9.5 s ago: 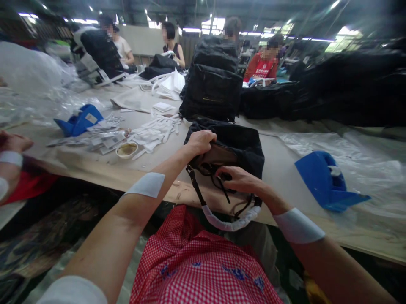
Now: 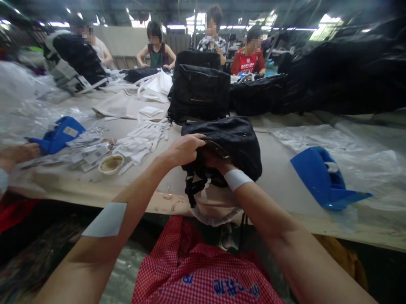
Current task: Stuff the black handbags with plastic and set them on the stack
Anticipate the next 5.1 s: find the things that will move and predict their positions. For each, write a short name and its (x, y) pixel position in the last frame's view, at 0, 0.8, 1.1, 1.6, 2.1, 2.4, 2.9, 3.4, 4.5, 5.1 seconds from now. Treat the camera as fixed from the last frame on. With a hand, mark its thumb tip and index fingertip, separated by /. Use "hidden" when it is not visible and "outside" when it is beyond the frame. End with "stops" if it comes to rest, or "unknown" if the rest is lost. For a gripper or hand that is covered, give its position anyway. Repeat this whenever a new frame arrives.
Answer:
black handbag with wrapped handle: (225, 147) (224, 149) (224, 146) (223, 142) (220, 145) (217, 149) (215, 154) (214, 155) (218, 173) (220, 179)
right hand: (202, 156)/(194, 150) (207, 181)/(203, 178) (216, 168)/(210, 162) (216, 151)/(208, 143) (213, 155)/(211, 150) (214, 162)/(214, 157) (229, 179)/(224, 175) (248, 196)/(250, 180) (244, 239)/(248, 228) (239, 240)/(244, 241)

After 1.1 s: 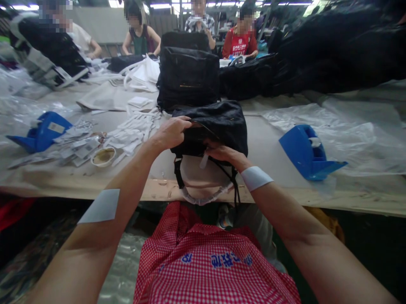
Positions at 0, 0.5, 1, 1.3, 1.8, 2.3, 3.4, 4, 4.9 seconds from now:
black handbag with wrapped handle: (214, 129) (213, 126) (211, 130) (210, 135) (206, 138) (205, 139) (209, 156) (211, 161) (211, 159)
left hand: (181, 134)/(195, 131) (182, 132)/(198, 129) (182, 142)/(200, 138) (166, 159)/(173, 152) (165, 176)/(164, 162) (194, 168)/(204, 159) (230, 212)/(229, 211) (218, 212)/(218, 211) (221, 212)/(220, 210)
right hand: (208, 151)/(202, 147) (207, 136)/(199, 128) (205, 141)/(203, 136) (207, 147)/(207, 142) (220, 160)/(216, 158) (238, 174)/(241, 161) (235, 211)/(239, 203) (230, 213)/(236, 214) (229, 209)/(228, 218)

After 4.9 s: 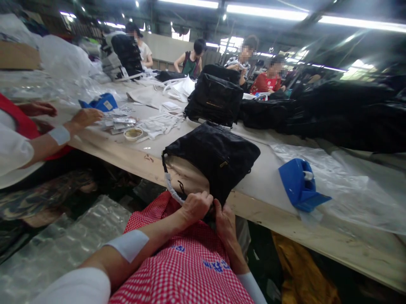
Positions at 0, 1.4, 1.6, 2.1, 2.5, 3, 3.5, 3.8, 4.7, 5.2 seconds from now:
black handbag with wrapped handle: (214, 159) (211, 157) (209, 157) (209, 153) (211, 155) (205, 156) (205, 161) (214, 149) (213, 156) (215, 152)
left hand: (209, 201)/(209, 201) (180, 167)/(179, 169) (167, 158)/(167, 161) (152, 152)/(152, 155) (179, 144)/(180, 133) (187, 161)/(185, 168) (199, 170)/(197, 175) (212, 161)/(208, 168) (205, 160)/(208, 148) (217, 174)/(221, 176)
right hand: (217, 200)/(214, 210) (193, 174)/(193, 174) (194, 175)/(193, 176) (199, 175)/(199, 175) (231, 173)/(231, 178) (240, 153)/(243, 149) (229, 146)/(232, 146) (242, 120)/(244, 121) (238, 156)/(238, 152) (232, 166)/(234, 164)

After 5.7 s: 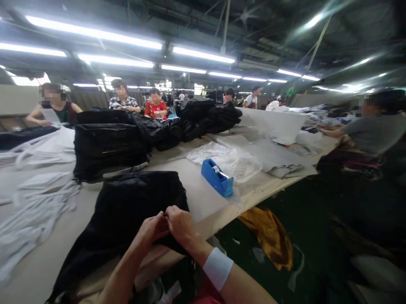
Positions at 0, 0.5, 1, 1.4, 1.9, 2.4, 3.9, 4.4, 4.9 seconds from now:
small white wrapping piece: hidden hidden hidden (244, 176) (165, 228) (166, 231) (167, 233) (168, 230) (169, 229)
left hand: (165, 213)/(169, 218) (173, 215)/(168, 219) unknown
right hand: (169, 216)/(167, 216) (242, 176)/(237, 178) (237, 177)/(234, 176) (241, 177)/(244, 177) (166, 224)/(167, 228) (171, 219)/(170, 219) (167, 217)/(167, 215) stops

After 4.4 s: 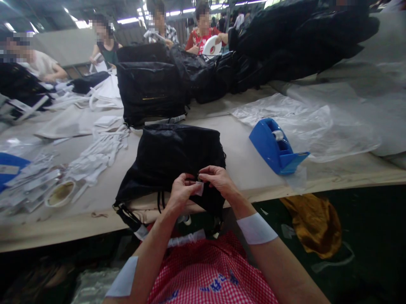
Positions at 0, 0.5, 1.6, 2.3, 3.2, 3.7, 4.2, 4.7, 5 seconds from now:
small white wrapping piece: (198, 188) (199, 188) (197, 180) (196, 181) (200, 180) (194, 181) (193, 175) stops
left hand: (203, 186)/(195, 179) (204, 183)/(194, 178) (197, 181)/(192, 176) (191, 182)/(193, 182) (201, 177)/(199, 177) (197, 179)/(195, 176) (198, 175)/(194, 175) (199, 178)/(197, 178) (197, 176)/(199, 179)

